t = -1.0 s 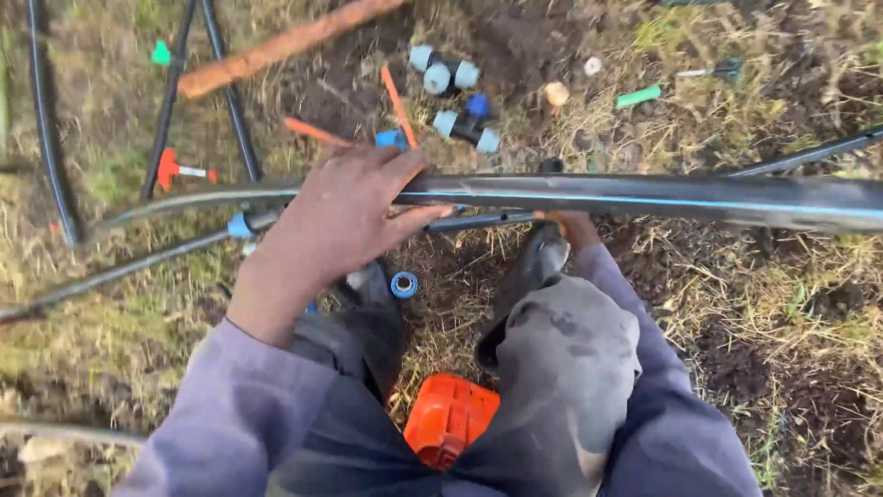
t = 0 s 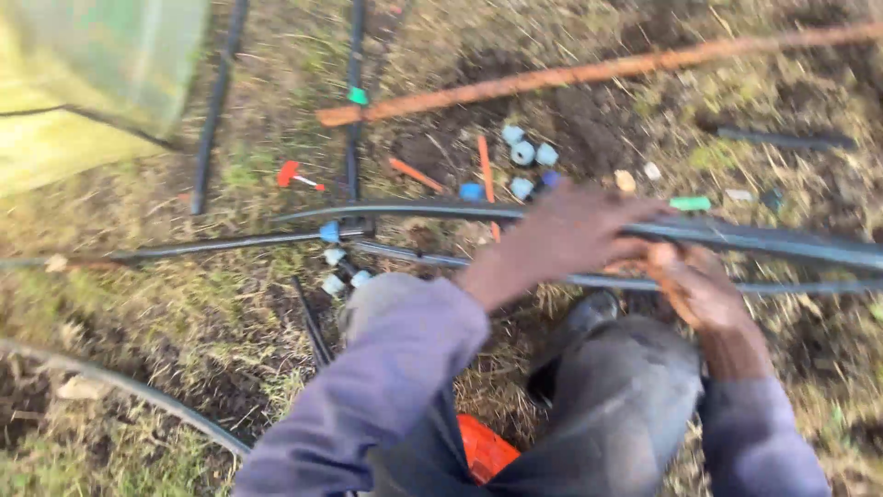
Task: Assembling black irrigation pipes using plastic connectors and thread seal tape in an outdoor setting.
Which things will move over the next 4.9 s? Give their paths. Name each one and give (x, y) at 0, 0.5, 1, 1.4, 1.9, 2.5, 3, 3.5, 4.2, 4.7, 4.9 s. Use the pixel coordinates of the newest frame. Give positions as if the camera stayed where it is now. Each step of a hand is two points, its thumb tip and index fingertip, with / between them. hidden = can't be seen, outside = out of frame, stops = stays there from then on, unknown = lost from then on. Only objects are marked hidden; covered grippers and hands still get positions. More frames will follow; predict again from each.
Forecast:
thick black pipe with blue stripe: (621, 228) (597, 201) (623, 226) (629, 263) (621, 256) (594, 277) (598, 278) (516, 271) (374, 281) (537, 256) (588, 213)
thin black tube with green valve: (356, 97) (399, 78) (471, 79) (520, 101) (528, 106) (543, 124) (563, 138) (539, 102) (374, 79) (429, 120) (477, 136)
left hand: (657, 250)/(679, 201) (576, 169)/(566, 128) (450, 199)/(435, 211) (532, 224)/(498, 248) (546, 275)/(535, 255) (537, 293)/(525, 273) (531, 302)/(519, 278) (399, 297)/(380, 257) (191, 205)/(227, 221) (302, 206)/(331, 222) (370, 224)/(418, 231)
right hand: (655, 255)/(627, 225) (857, 276)/(841, 243) outside (788, 258)/(773, 256) (554, 170)/(561, 182) (554, 174)/(540, 193) (564, 188)/(551, 209) (533, 123)/(513, 149) (365, 187)/(401, 162) (677, 297)/(669, 241) (752, 191)/(761, 154)

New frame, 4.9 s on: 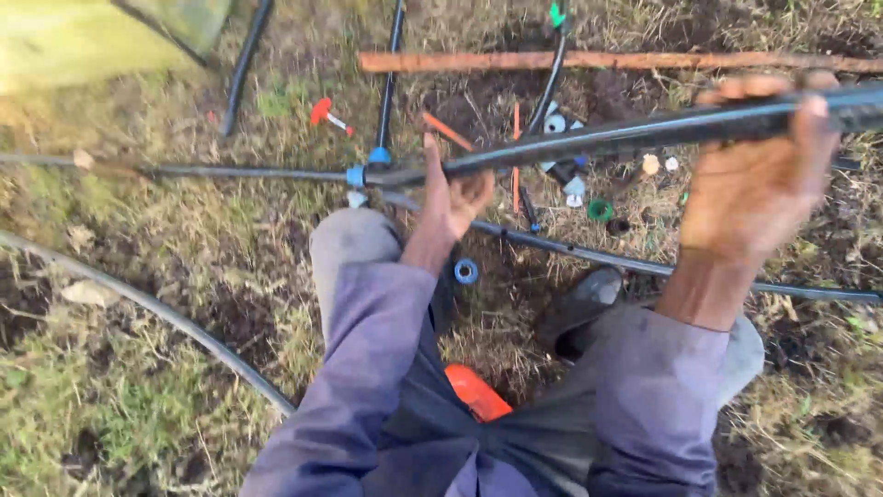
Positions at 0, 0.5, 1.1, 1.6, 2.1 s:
thick black pipe with blue stripe: (648, 133) (393, 61) (252, 142) (334, 168) (327, 212)
thin black tube with green valve: (560, 48) (512, 93) (450, 94) (452, 124) (453, 136)
left hand: (428, 139)/(466, 158) (428, 144)/(358, 87) (272, 105)/(288, 129) (273, 142)/(271, 173) (268, 216)/(263, 243)
right hand: (810, 107)/(818, 83) (413, 151)/(419, 143) (442, 150)/(433, 164) (438, 147)/(422, 167) (433, 171)/(419, 186)

